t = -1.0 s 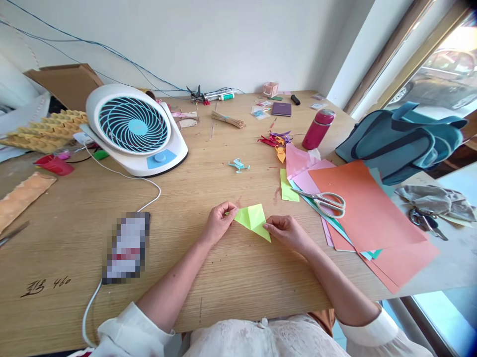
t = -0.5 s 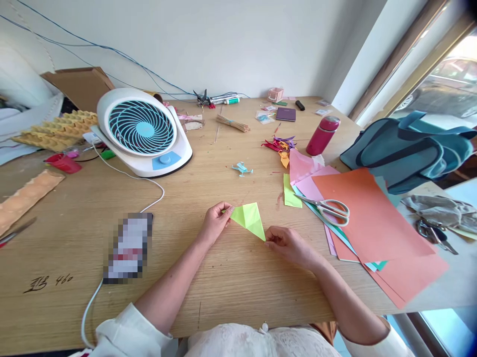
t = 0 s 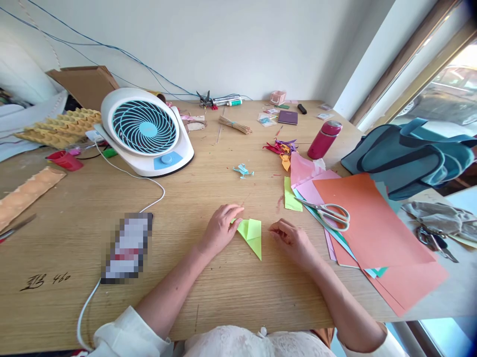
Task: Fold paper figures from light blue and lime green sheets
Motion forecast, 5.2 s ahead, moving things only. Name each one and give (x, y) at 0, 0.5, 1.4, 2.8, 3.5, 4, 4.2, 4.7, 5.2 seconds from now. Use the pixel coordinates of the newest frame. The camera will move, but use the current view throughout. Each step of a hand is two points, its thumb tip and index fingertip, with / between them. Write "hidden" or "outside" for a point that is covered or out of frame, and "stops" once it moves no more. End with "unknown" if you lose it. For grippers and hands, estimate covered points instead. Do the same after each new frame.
folded lime green paper triangle: (252, 234) (251, 236) (256, 234) (256, 234) (256, 234) (255, 242) (255, 243) (254, 250) (260, 255)
left hand: (241, 219)/(246, 211) (255, 258)/(252, 225) (255, 244)/(254, 218) (251, 234)/(252, 220) (251, 237)/(253, 218) (251, 252)/(255, 232) (251, 251)/(254, 236) (253, 255)/(259, 237) (258, 257)/(259, 247)
right hand: (273, 233)/(269, 235) (252, 265)/(248, 233) (272, 256)/(262, 243) (276, 245)/(270, 245) (278, 246)/(271, 247) (257, 244)/(255, 225) (258, 241)/(256, 231) (264, 241)/(262, 242) (267, 248)/(263, 248)

